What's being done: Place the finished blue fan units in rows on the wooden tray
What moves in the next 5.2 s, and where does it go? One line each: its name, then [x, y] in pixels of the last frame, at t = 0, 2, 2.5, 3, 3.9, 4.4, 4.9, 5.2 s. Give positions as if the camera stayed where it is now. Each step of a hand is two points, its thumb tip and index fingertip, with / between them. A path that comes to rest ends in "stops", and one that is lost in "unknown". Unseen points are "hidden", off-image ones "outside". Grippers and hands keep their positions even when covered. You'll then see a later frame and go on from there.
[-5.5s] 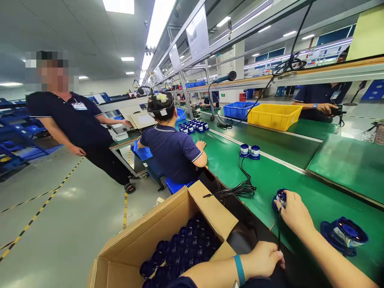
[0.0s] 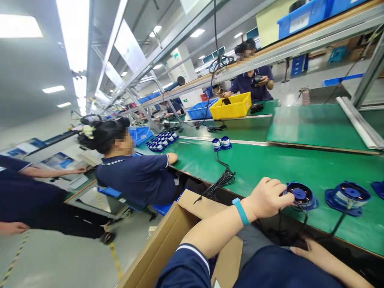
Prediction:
pair of blue fan units with black cords: [299, 197] outside hidden hidden hidden hidden hidden hidden
left hand: [290, 203]/[286, 199] outside unknown
right hand: [292, 245]/[291, 237] [331, 281]/outside unknown

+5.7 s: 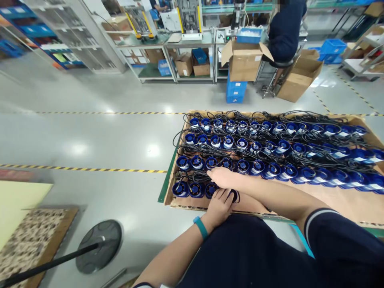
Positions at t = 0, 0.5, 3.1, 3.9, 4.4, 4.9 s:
left hand: [235, 203]/[234, 194] [231, 202]/[234, 195] outside outside unknown
right hand: [212, 178]/[211, 176] [228, 181]/[224, 175] outside outside outside outside

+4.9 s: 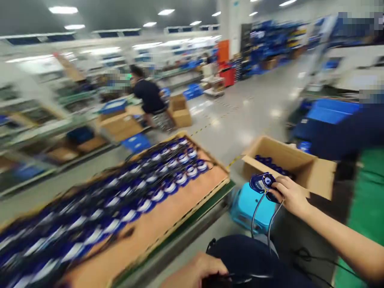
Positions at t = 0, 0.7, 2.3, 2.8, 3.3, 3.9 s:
pair of blue fan units with black cords: [264, 185] [89, 286] outside [96, 276] [101, 275] [96, 276]
right hand: [270, 190]/[270, 187] [110, 280]/[111, 278] [72, 274]/[64, 282] [104, 252]/[106, 250] [114, 256]/[117, 246] [135, 240]/[136, 236]

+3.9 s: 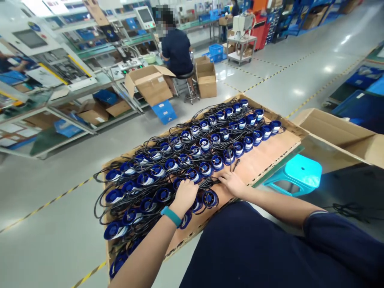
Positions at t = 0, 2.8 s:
left hand: [194, 188]/[195, 191] [271, 200]/[261, 196]
right hand: [223, 181]/[219, 180] outside

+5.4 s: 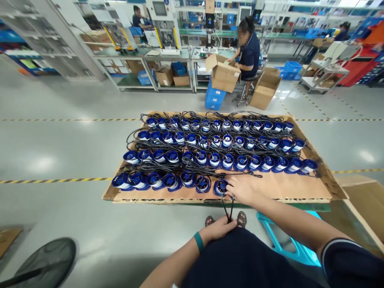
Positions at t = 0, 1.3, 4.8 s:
pair of blue fan units with black cords: [223, 188] [238, 181] hidden
left hand: [238, 220]/[236, 227] [227, 177]/[238, 187] unknown
right hand: [227, 192]/[228, 191] [278, 210]/[274, 211] outside

